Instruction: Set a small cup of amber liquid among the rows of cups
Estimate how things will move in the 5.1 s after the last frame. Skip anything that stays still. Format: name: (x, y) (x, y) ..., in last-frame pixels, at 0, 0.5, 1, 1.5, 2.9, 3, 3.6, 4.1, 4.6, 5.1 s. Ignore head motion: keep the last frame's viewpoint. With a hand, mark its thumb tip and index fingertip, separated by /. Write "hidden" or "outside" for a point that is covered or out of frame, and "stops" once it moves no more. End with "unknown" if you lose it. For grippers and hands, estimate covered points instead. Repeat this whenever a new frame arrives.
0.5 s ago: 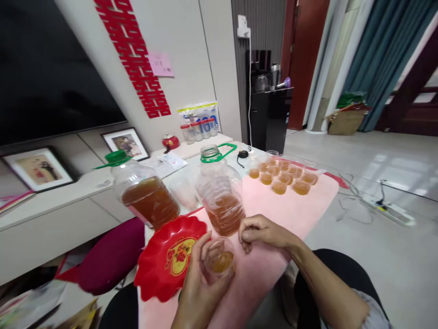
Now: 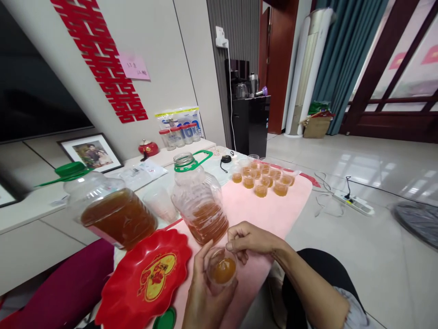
small clear plastic cup of amber liquid: (222, 269) (242, 240) (274, 205) (275, 199) stops
left hand: (230, 274)/(209, 243) (240, 269)/(215, 243) (231, 268)/(215, 246) (231, 267)/(216, 247) (231, 268)/(218, 247) (230, 268)/(219, 247) (231, 267)/(219, 248) (234, 278)/(222, 250) (156, 236)/(161, 220) (170, 201)/(180, 195)
right hand: (223, 249)/(234, 252) (243, 224)/(250, 232) (280, 192)/(279, 198) (282, 188)/(280, 192) (284, 187)/(281, 191) (284, 187)/(282, 191) (286, 186)/(286, 194) (243, 202)/(249, 211) (233, 199)/(238, 209) (230, 200)/(235, 208)

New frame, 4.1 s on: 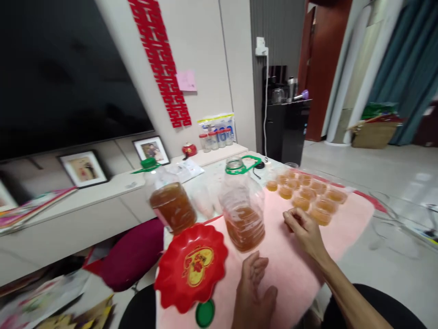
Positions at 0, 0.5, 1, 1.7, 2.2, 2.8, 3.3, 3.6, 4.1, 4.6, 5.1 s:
left hand: (272, 290)/(256, 257) (203, 227)/(206, 214) (211, 199)/(219, 194) (220, 198)/(223, 197) (214, 201)/(219, 201) (219, 198)/(221, 199) (213, 189)/(214, 189) (214, 191)/(212, 190) unknown
right hand: (283, 212)/(288, 223) (273, 206)/(276, 218) (267, 207)/(270, 216) (267, 207)/(270, 217) (266, 209)/(269, 218) (266, 209)/(269, 218) (266, 209)/(269, 219) (265, 209)/(269, 219) (265, 210)/(269, 219) stops

